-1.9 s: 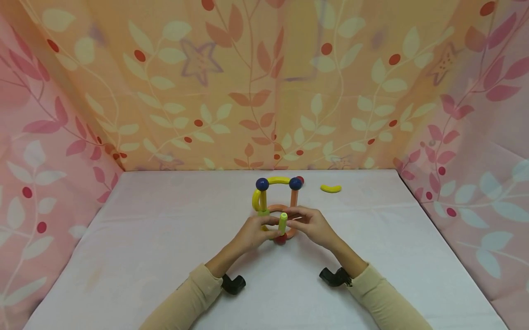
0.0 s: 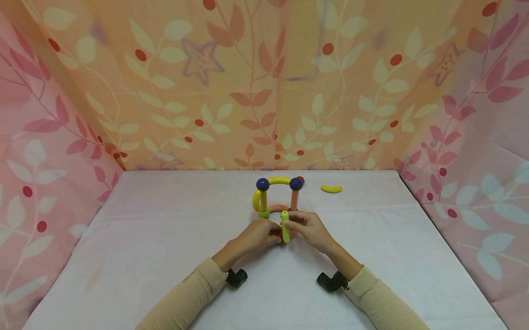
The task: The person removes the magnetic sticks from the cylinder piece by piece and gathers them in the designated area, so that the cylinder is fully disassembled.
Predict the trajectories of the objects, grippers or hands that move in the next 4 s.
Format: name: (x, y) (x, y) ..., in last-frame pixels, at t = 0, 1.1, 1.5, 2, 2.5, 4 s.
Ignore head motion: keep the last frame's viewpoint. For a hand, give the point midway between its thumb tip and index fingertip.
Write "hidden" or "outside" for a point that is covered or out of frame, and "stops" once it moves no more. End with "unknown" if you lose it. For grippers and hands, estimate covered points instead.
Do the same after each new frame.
light green straight magnetic stick: (285, 227) (292, 225) (296, 221) (309, 214) (324, 198) (334, 199)
right hand: (282, 221) (288, 219) (291, 215) (303, 209) (320, 197) (330, 200)

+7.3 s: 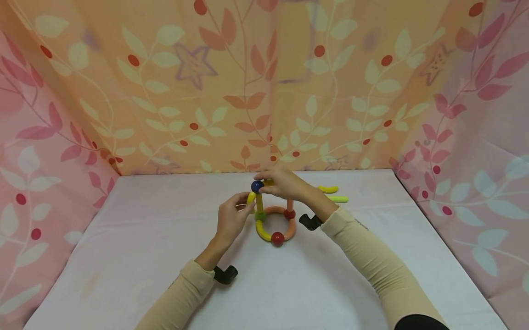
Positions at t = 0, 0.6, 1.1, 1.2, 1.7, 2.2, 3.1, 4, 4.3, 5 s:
yellow curved magnetic stick: (250, 201) (250, 201) (248, 204) (248, 204) (243, 206) (228, 205) (204, 210) (190, 221) stops
left hand: (252, 199) (251, 197) (250, 199) (250, 200) (245, 201) (230, 199) (205, 206) (191, 218) (189, 218) (189, 213)

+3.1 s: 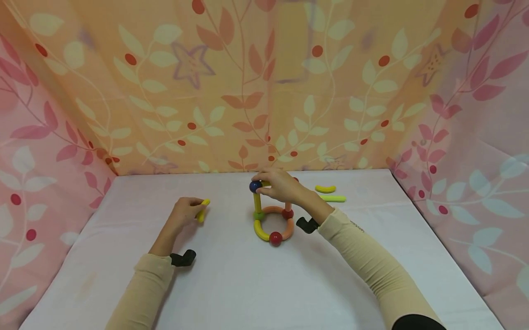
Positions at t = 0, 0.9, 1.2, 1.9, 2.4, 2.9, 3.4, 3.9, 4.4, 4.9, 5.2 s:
yellow curved magnetic stick: (203, 210) (188, 221) stops
left hand: (203, 206) (189, 218) (187, 218) (187, 213) (202, 201) (233, 189) (252, 184) stops
right hand: (253, 188) (252, 188) (252, 188) (257, 184) (262, 181) stops

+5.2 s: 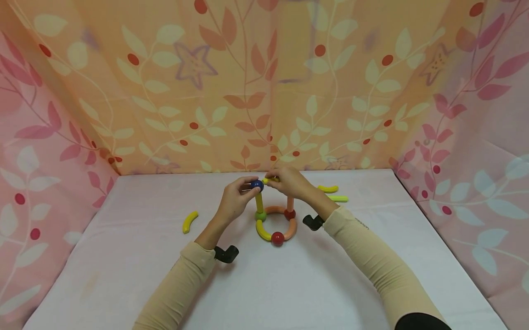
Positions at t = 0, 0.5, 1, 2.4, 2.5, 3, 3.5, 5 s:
yellow curved magnetic stick: (269, 181) (276, 181) hidden (285, 191) (285, 191) (282, 192) (282, 192) (282, 200)
left hand: (257, 184) (257, 184) (258, 183) (257, 184) (257, 185) (256, 186) (255, 186) (281, 202)
right hand: (265, 183) (266, 184) (269, 184) (285, 187) (285, 187) stops

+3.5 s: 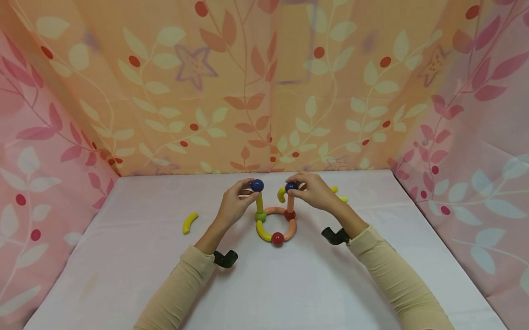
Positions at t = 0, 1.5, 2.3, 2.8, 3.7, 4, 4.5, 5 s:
yellow curved magnetic stick: (281, 193) (281, 200) (283, 207) (283, 217) (256, 214) (246, 213) (231, 211) (216, 214)
left hand: (255, 186) (281, 202) (283, 205) (284, 213) (258, 212) (247, 209) (232, 209) (215, 213)

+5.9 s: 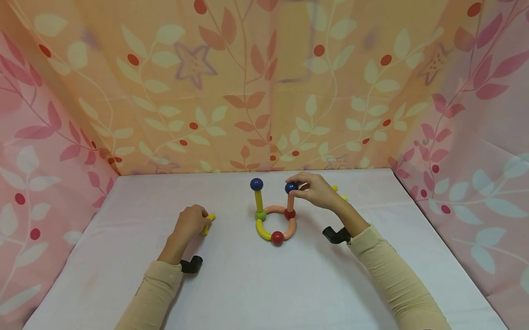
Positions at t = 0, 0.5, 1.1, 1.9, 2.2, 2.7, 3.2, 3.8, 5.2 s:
left hand: (206, 223) (208, 214) (233, 207) (272, 209) (280, 205) (264, 196) (247, 189) (257, 192) (260, 195)
right hand: (287, 189) (287, 190) (287, 189) (286, 189) (286, 189) (284, 189) (282, 182) (260, 178) (254, 189)

